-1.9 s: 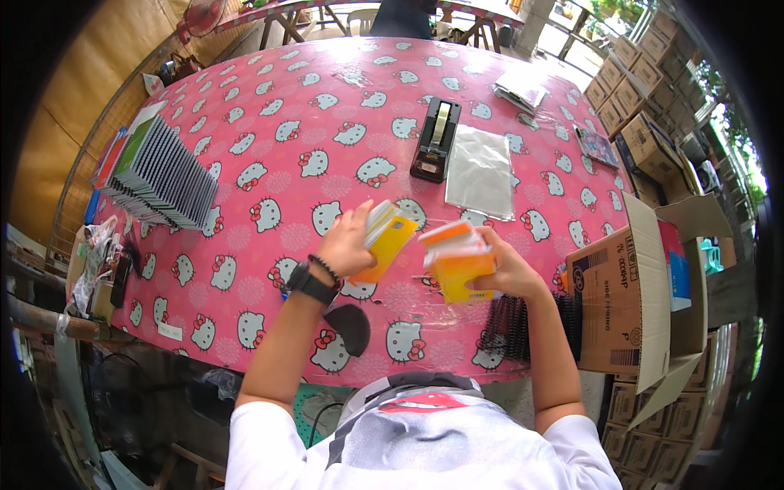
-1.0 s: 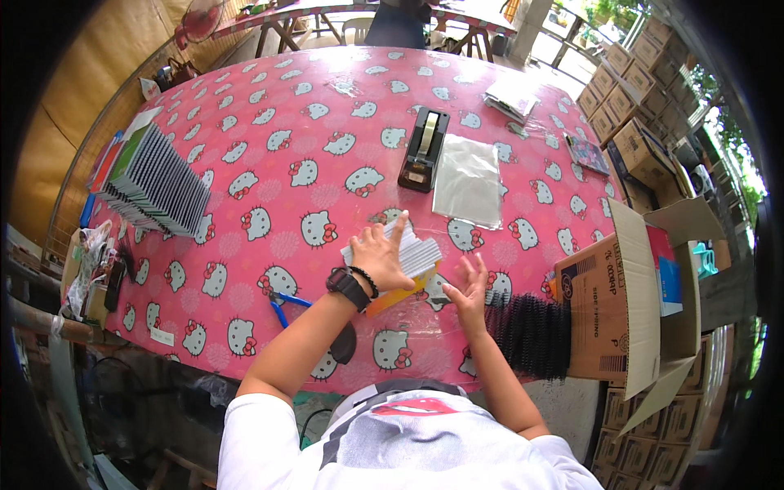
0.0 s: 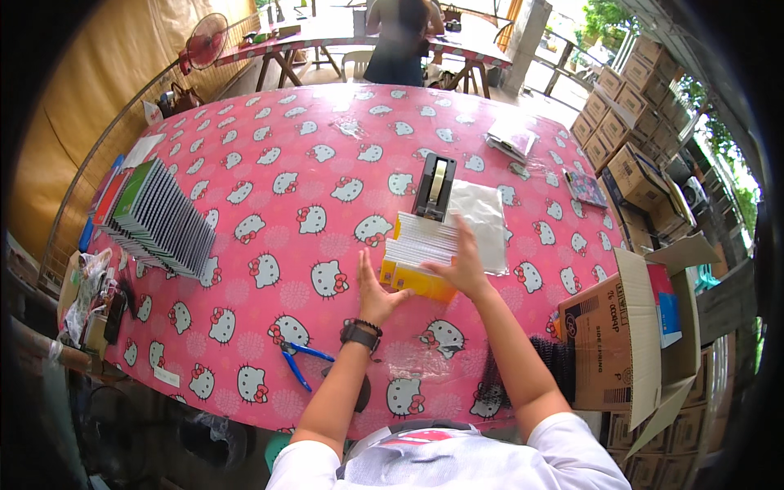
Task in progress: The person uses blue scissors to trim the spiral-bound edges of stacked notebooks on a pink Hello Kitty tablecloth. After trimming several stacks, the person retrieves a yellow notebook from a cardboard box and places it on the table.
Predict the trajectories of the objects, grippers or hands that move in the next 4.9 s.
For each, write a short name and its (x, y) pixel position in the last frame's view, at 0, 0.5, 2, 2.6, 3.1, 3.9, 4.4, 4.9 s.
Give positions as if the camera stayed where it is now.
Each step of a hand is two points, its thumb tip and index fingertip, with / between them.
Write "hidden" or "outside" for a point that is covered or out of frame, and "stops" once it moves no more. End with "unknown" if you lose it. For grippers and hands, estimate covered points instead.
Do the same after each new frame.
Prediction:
single yellow notebook: hidden hidden (603, 379) (701, 369) (497, 336) (428, 295) (422, 297) (415, 299)
thick stack of yellow-orange notebooks: hidden hidden hidden (652, 374) (652, 374) (652, 374) (652, 374) (626, 378)
left hand: (411, 289)/(359, 250) (419, 269)/(387, 230) (420, 353)/(426, 335) (553, 360)/(542, 324) (481, 346)/(498, 336) (442, 301)/(440, 271) (432, 368)/(417, 352) (416, 388)/(399, 383)
right hand: (425, 264)/(457, 212) (470, 236)/(468, 234) (627, 363)/(624, 363) (715, 374)/(722, 366) (623, 383)/(635, 350) (645, 418)/(677, 376) (661, 390)/(650, 373) (616, 372)/(601, 371)

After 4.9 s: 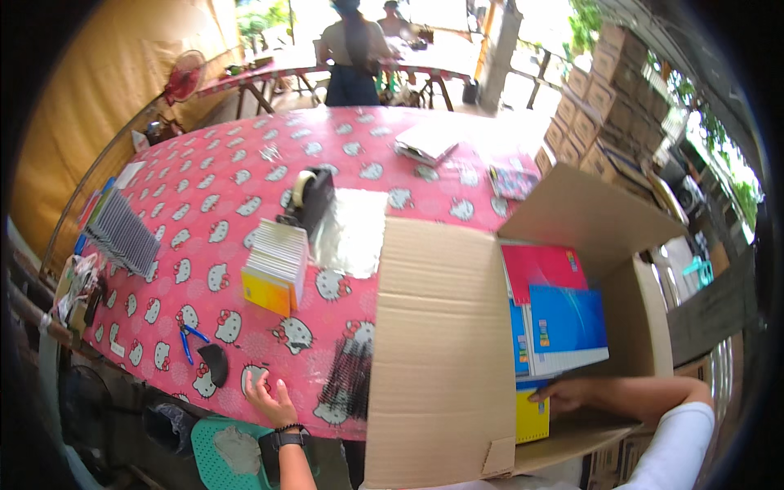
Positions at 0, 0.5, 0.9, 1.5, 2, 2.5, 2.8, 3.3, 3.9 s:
thick stack of yellow-orange notebooks: (530, 414) (534, 412) (536, 410) (553, 404) (557, 397) (557, 400) (552, 395) (565, 404) (558, 407)
right hand: (528, 403)/(514, 401) (535, 400)/(525, 392) (538, 391)/(528, 387) (564, 388)/(543, 393) (560, 383)/(547, 390) (573, 369)/(548, 382) (556, 369)/(539, 369) (562, 386)/(550, 380) (562, 398)/(546, 393)

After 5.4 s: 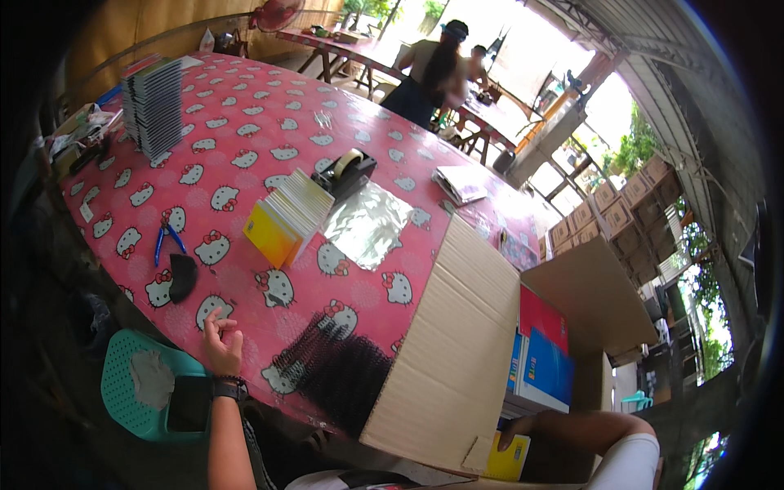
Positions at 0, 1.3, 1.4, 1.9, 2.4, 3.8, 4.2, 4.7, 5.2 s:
thick stack of yellow-orange notebooks: (507, 457) (596, 432) (588, 430) (354, 363) (269, 329) (262, 325) (251, 328) (256, 344) (263, 325)
small bundle of yellow notebooks: hidden (527, 404) (510, 402) (283, 313) (233, 311) (221, 314) (215, 317) (189, 289) (180, 301)
left hand: (236, 334)/(219, 309) outside/(528, 419) outside/(515, 396) (259, 370)/(309, 263) (226, 303)/(244, 277) (192, 306)/(210, 278) (201, 314)/(210, 287) (158, 274)/(182, 269) (166, 287)/(185, 285)
right hand: (503, 450)/(489, 446) (636, 439)/(578, 391) (625, 437)/(560, 391) (445, 403)/(372, 316) (288, 344)/(274, 320) (281, 316)/(265, 305) (269, 322)/(252, 310) (277, 344)/(264, 326) (289, 328)/(272, 311)

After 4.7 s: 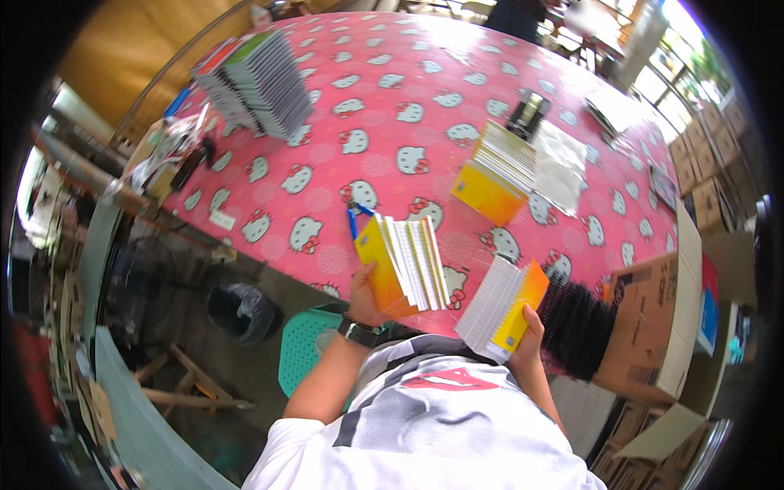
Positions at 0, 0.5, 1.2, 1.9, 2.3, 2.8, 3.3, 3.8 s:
thick stack of yellow-orange notebooks: (502, 309) (503, 289) (533, 297) (504, 248) (485, 208) stops
small bundle of yellow notebooks: (401, 265) (387, 278) (425, 291) stops
left hand: (371, 262)/(396, 249) (383, 273)/(397, 262) (436, 278)/(444, 238) (491, 265)/(507, 208) (467, 214)/(499, 170) (461, 216)/(449, 168) (425, 297)/(425, 265) (431, 295)/(433, 282)
right hand: (529, 308)/(503, 289) (532, 289)/(509, 273) (559, 302)/(538, 275) (513, 263)/(517, 241) (515, 250)/(539, 238) (494, 214)/(536, 195) (446, 322)/(443, 321) (449, 313)/(450, 303)

